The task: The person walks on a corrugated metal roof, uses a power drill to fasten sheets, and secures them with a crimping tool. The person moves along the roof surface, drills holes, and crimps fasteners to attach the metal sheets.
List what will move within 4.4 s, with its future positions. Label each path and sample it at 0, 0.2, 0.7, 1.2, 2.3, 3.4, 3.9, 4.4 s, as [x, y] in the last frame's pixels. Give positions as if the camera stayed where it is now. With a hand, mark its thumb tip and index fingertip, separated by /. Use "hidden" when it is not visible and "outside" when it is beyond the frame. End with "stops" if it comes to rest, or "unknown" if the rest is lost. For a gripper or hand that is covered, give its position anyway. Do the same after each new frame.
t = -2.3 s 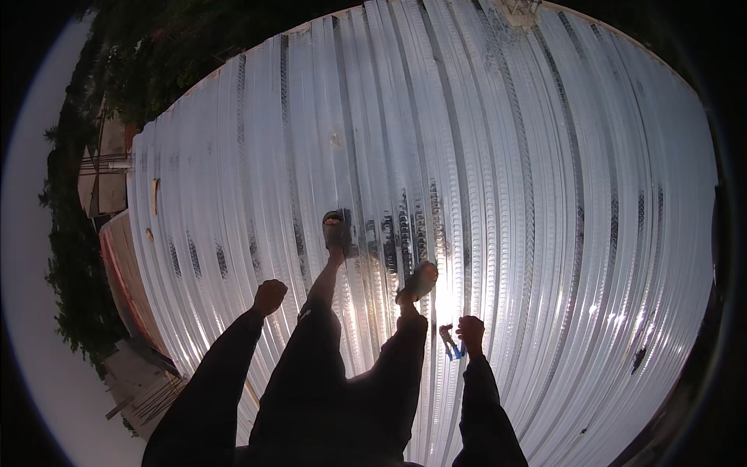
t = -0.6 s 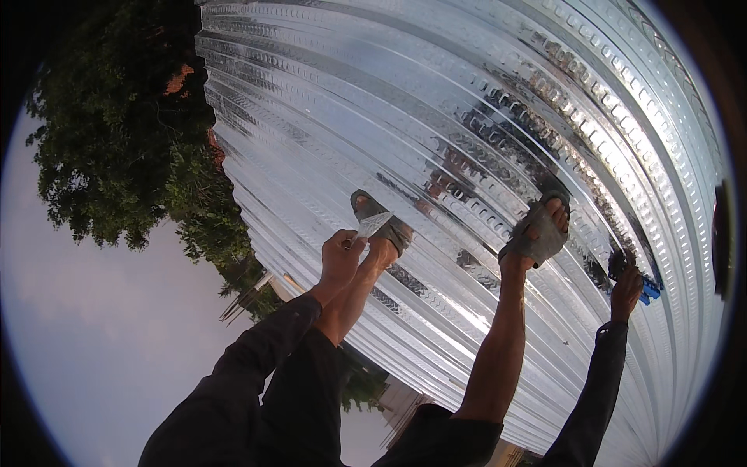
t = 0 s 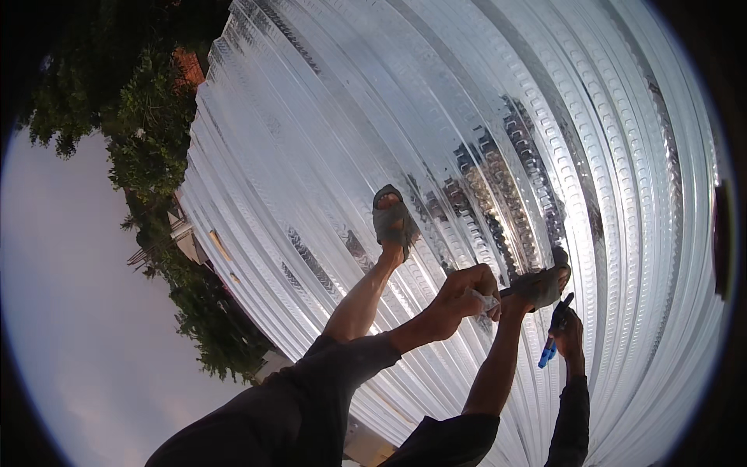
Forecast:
blue-handled rivet crimping tool: [557, 328] [533, 281] [387, 279] [369, 276] [348, 240] [424, 354] hidden hidden
small clear plastic bag of rivets: [484, 302] [420, 291] hidden hidden hidden hidden hidden hidden
left hand: [477, 305]/[482, 303] [413, 265]/[425, 273] [345, 269]/[354, 277] [344, 250]/[355, 259] [338, 226]/[344, 235] [425, 336]/[432, 317] unknown
right hand: [552, 331]/[557, 318] [517, 278]/[527, 259] [354, 286]/[363, 261] [392, 260]/[399, 242] [377, 96]/[379, 93] [567, 348]/[566, 349] [549, 457]/[546, 453] outside

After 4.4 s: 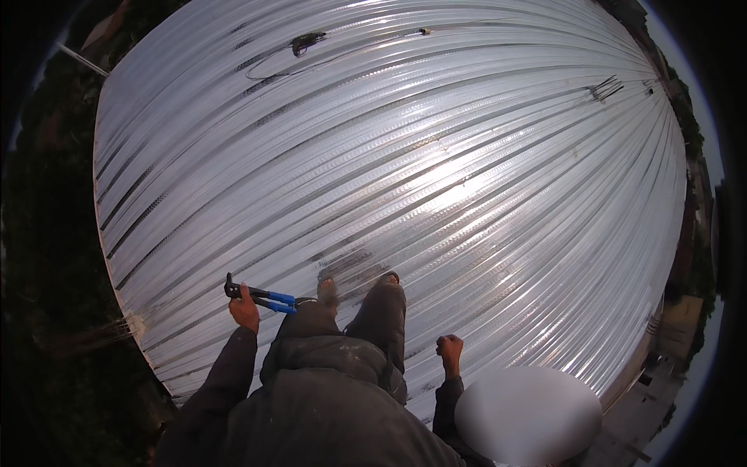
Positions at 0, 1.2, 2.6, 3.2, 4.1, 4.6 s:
blue-handled rivet crimping tool: [257, 295] [398, 130] [420, 50] [382, 16] [337, 74] [331, 93]
small clear plastic bag of rivets: hidden hidden hidden hidden [341, 35] [319, 69]
left hand: [243, 284]/[247, 294] [375, 133]/[386, 153] [410, 55]/[419, 67] [369, 20]/[382, 29] [330, 81]/[340, 83] [321, 99]/[329, 103]
right hand: [440, 339]/[438, 341] [550, 166]/[552, 169] outside [441, 1]/[435, 3] [351, 40]/[346, 44] [323, 75]/[318, 77]

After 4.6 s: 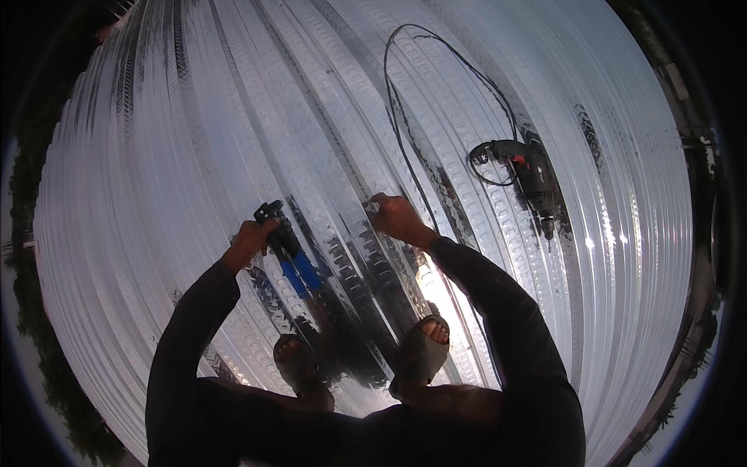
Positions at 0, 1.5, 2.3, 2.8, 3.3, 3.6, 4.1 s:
small clear plastic bag of rivets: [372, 208] hidden [287, 236] stops
black corded power drill: [533, 179] [527, 206] [435, 229] [445, 232] [485, 236] [477, 221] [470, 215]
left hand: [278, 217]/[274, 237] [411, 168]/[403, 177] [390, 180]/[447, 179] [400, 195]/[422, 200] [457, 209]/[472, 218] [437, 199]/[459, 205] [431, 197]/[459, 203]
right hand: [378, 213]/[373, 198] [536, 208]/[532, 213] [483, 293]/[481, 247] [470, 258]/[489, 229] [513, 288]/[519, 242] [502, 272]/[504, 226] [494, 267]/[495, 220]

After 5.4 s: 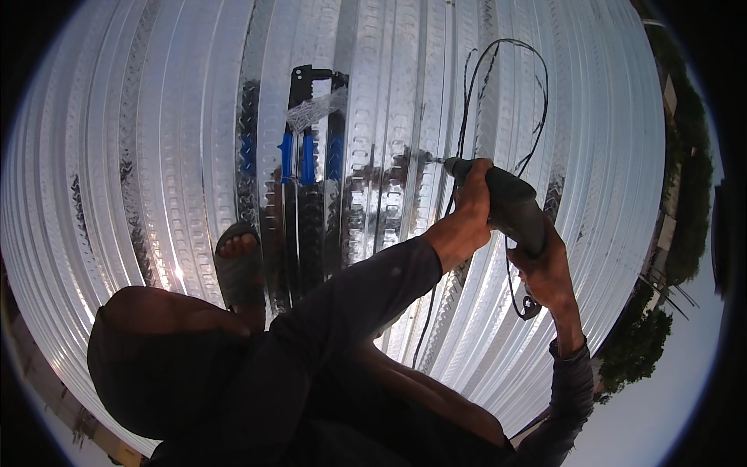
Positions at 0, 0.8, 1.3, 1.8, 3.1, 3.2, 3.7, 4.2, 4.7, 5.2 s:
blue-handled rivet crimping tool: [300, 125] [300, 125] [300, 125] [300, 125] [300, 125] [303, 122] [281, 122] [256, 72] [344, 139] [380, 187]
black corded power drill: [507, 200] [508, 206] [540, 225] [559, 222] [535, 200] [536, 213] stops
left hand: [485, 163]/[498, 180] [493, 170]/[503, 190] [543, 189]/[535, 210] [466, 182]/[460, 184] [292, 115]/[289, 101] [292, 111]/[288, 99] [287, 85]/[271, 92] [252, 41]/[233, 33] [341, 87]/[333, 89] [386, 145]/[379, 145]
right hand: [515, 252]/[525, 212] [518, 261]/[534, 222] [534, 285]/[551, 273] [565, 263]/[558, 244] [531, 210]/[529, 211] [482, 157]/[483, 157] [412, 120]/[418, 117] [421, 118]/[425, 119] [446, 132]/[442, 128] [439, 163]/[442, 145]

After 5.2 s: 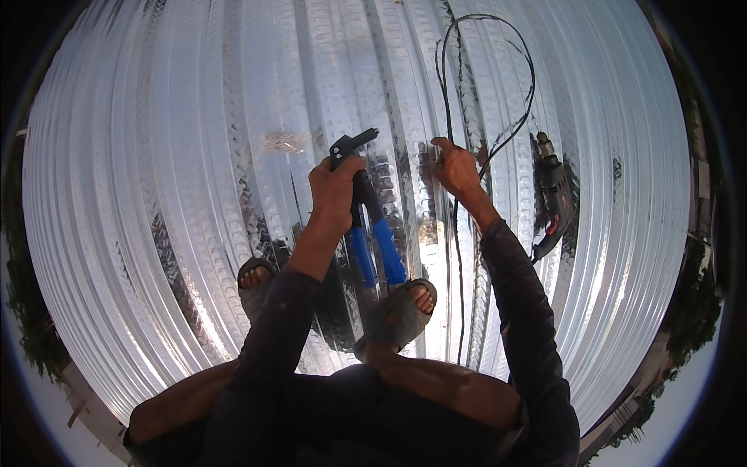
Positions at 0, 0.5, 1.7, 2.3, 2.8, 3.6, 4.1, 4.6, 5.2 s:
blue-handled rivet crimping tool: [364, 201] [374, 208] [390, 182] [387, 174] [391, 176] [393, 181] [463, 226] [464, 204] [463, 203]
left hand: [361, 160]/[358, 161] [373, 166]/[369, 168] [395, 138]/[393, 149] [390, 138]/[391, 149] [384, 128]/[394, 145] [395, 134]/[405, 149] [470, 194]/[460, 205] [436, 166]/[431, 156] [434, 166]/[433, 158]
right hand: [436, 164]/[433, 144] [429, 167]/[424, 146] [410, 253]/[422, 235] [426, 247]/[429, 232] [438, 269]/[435, 246] [461, 263]/[460, 250] [468, 253]/[472, 222] [476, 228]/[474, 201] [476, 230]/[474, 201]

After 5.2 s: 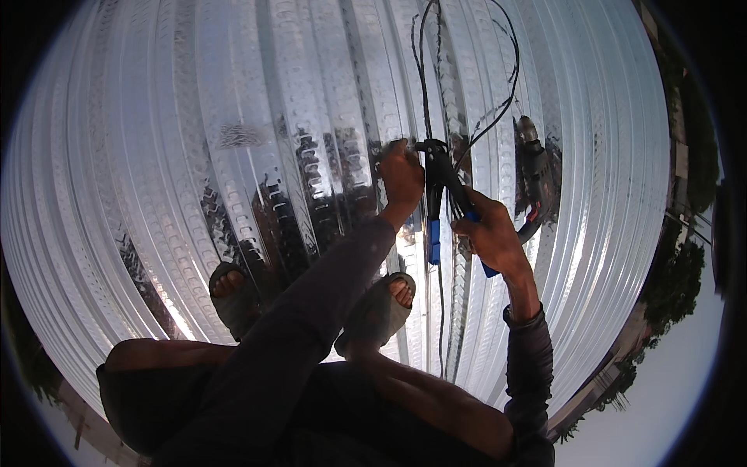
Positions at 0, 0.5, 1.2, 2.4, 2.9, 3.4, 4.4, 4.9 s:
blue-handled rivet crimping tool: [445, 196] [448, 198] [448, 196] [449, 196] [448, 196] [437, 192] [423, 188] [430, 193]
left hand: [412, 153]/[411, 144] [414, 153]/[417, 146] [413, 151]/[417, 146] [415, 152]/[418, 145] [415, 152]/[419, 146] [421, 203]/[433, 215] [417, 219]/[433, 216] [420, 217]/[435, 213]
right hand: [459, 227]/[458, 195] [460, 225]/[460, 192] [463, 223]/[461, 189] [460, 222]/[460, 188] [460, 220]/[456, 190] [442, 212]/[443, 201] [413, 202]/[431, 197] [422, 205]/[437, 207]

